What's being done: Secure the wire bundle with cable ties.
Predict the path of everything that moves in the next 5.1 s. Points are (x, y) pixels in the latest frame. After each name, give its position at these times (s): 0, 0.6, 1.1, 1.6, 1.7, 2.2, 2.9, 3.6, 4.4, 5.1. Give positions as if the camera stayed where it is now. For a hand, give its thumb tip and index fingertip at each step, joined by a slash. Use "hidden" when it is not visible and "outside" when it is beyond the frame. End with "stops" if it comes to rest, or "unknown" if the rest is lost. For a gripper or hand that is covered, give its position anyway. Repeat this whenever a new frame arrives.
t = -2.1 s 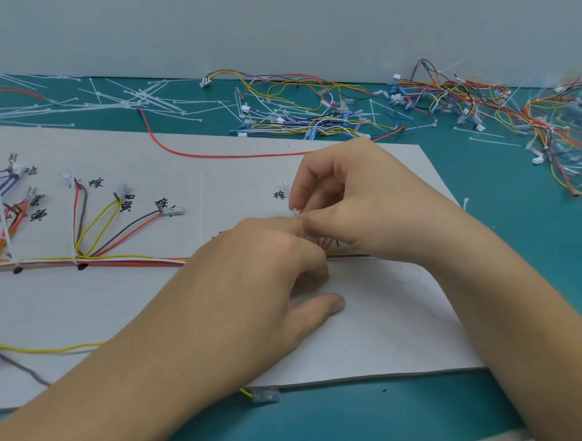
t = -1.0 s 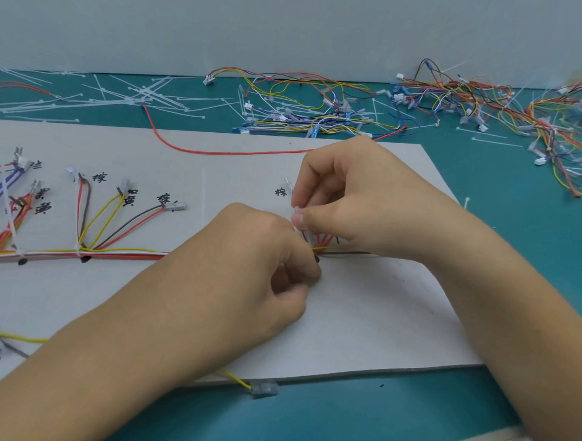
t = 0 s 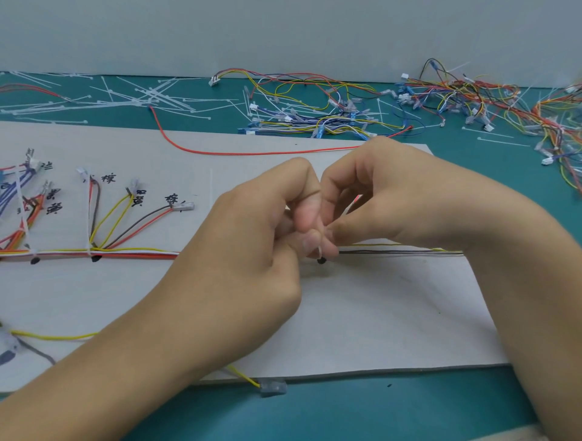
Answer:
white cable tie: (319, 241) (316, 239) (317, 240) (316, 238) (316, 238) (316, 237) (315, 236) (315, 236) (311, 237) (311, 232)
left hand: (301, 235)/(307, 233) (310, 232)/(312, 210) (295, 235)/(299, 232) (300, 236)/(302, 233) (300, 236)/(302, 232) (301, 237)/(302, 236) (306, 236)/(306, 230) (304, 234)/(303, 230) (296, 239)/(305, 225) (312, 239)/(302, 224)

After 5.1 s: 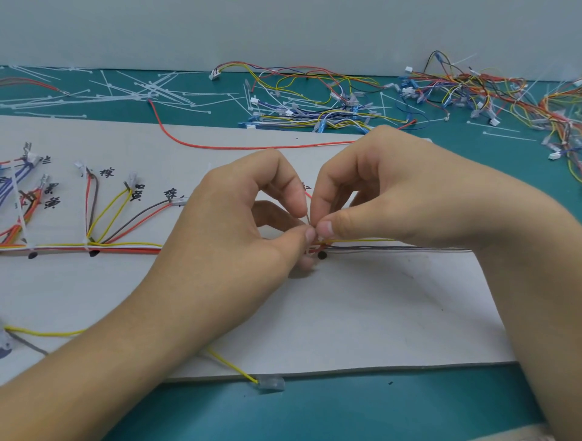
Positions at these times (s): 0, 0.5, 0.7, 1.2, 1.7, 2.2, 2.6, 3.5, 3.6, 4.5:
multicolored wire harness: (162, 249) (162, 249) (162, 249) (162, 249) (162, 249) (162, 249) (162, 249) (162, 249) (162, 249) (244, 251)
white cable tie: (311, 227) (321, 228) (320, 227) (320, 226) (321, 219) (319, 211) (321, 223) (321, 217) (321, 217) (312, 219)
left hand: (312, 234)/(302, 218) (328, 233)/(317, 218) (326, 234)/(313, 217) (316, 232)/(302, 201) (313, 237)/(303, 209) (317, 243)/(305, 216) (317, 246)/(312, 214) (317, 245)/(306, 203) (316, 245)/(305, 204) (269, 237)/(274, 204)
right hand: (323, 230)/(322, 233) (332, 221)/(326, 225) (331, 217)/(325, 225) (326, 213)/(323, 219) (328, 198)/(323, 203) (318, 177)/(319, 183) (317, 211)/(321, 209) (323, 201)/(325, 201) (322, 201)/(323, 201) (317, 242)/(329, 243)

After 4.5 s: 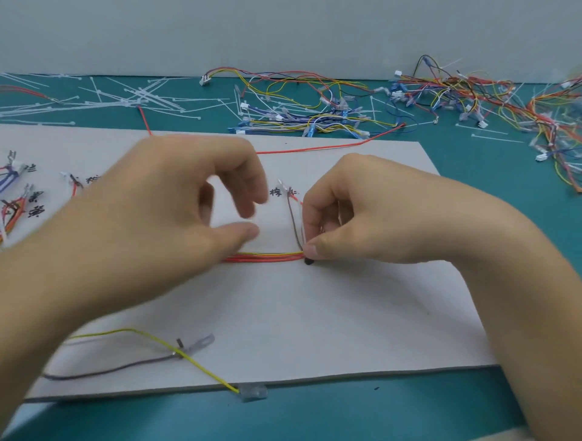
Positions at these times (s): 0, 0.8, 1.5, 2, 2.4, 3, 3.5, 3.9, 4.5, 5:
white harness layout board: (180, 260) (177, 260) (214, 256) (233, 258) (233, 258) (229, 256) (275, 239) stops
multicolored wire harness: (227, 258) (209, 256) (244, 252) (252, 255) (210, 259) (209, 260) (266, 242) (268, 241) (259, 241) (255, 240)
left hand: (252, 244)/(257, 211) (194, 265)/(199, 241) (227, 252)/(233, 252) (274, 240)/(274, 224) (185, 275)/(183, 239) (177, 275)/(188, 245) (240, 242)/(243, 241) (239, 220)/(240, 204) (212, 249)/(203, 242) (197, 254)/(205, 252)
right hand: (303, 248)/(314, 248) (292, 246)/(321, 246) (341, 239)/(329, 230) (311, 215)/(314, 196) (286, 249)/(285, 250) (289, 250)/(290, 255) (338, 230)/(339, 234) (348, 229)/(333, 225) (282, 243)/(274, 234) (264, 232)/(266, 235)

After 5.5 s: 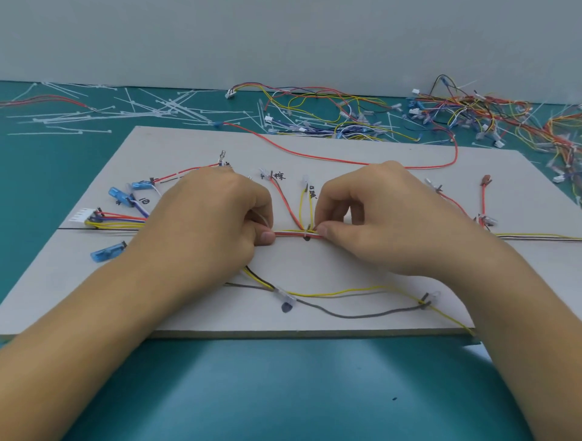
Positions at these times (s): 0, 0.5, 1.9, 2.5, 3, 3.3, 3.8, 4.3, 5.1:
left hand: (264, 228)/(268, 225) (304, 313)/(295, 303) (235, 332)/(228, 318) (264, 338)/(263, 308) (267, 354)/(260, 340) (276, 326)/(272, 325) (264, 325)/(272, 316) (265, 316)/(278, 306) (275, 291)/(260, 300)
right hand: (326, 227)/(324, 232) (333, 199)/(338, 209) (354, 295)/(345, 283) (395, 296)/(382, 287) (371, 316)/(361, 304) (348, 322)/(351, 308) (313, 251)/(331, 259) (330, 118)/(315, 116) (302, 95)/(300, 92)

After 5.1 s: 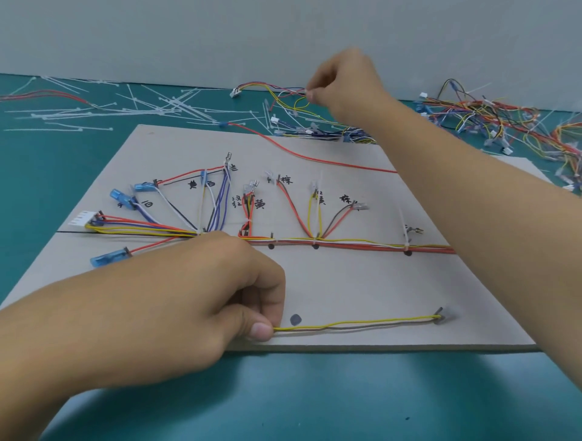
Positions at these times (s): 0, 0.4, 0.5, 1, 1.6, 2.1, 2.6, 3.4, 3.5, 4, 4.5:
white cable tie: (306, 98) (340, 227) (329, 246) (322, 239) (315, 311) (309, 320) (309, 293) (297, 309) stops
left hand: (286, 304)/(274, 318) (278, 317)/(280, 310) (275, 320)/(287, 304) (271, 309)/(278, 302) (262, 326)/(283, 332) unknown
right hand: (311, 96)/(309, 94) (331, 199)/(320, 188) (332, 221)/(319, 208) (320, 230)/(319, 215) (318, 272)/(309, 270) (315, 278)/(304, 274) (316, 276)/(307, 271) (301, 296)/(298, 295) (300, 297)/(297, 295) (308, 290)/(299, 296) (309, 285)/(304, 293)

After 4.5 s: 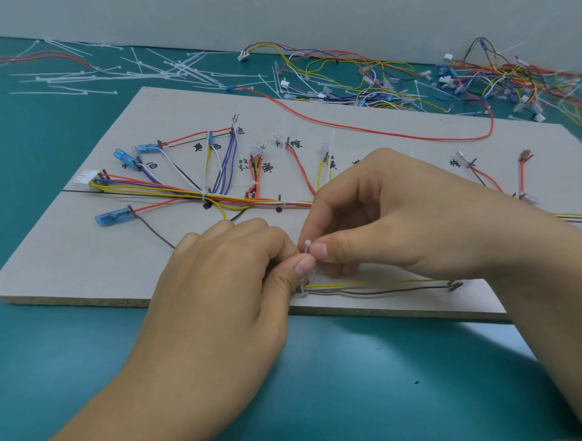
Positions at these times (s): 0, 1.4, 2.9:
white cable tie: (305, 273) (306, 275) (314, 261)
left hand: (304, 253)/(291, 281) (306, 254)/(291, 281) (316, 263)/(309, 272)
right hand: (317, 247)/(312, 254) (318, 247)/(314, 259) (323, 245)/(323, 259)

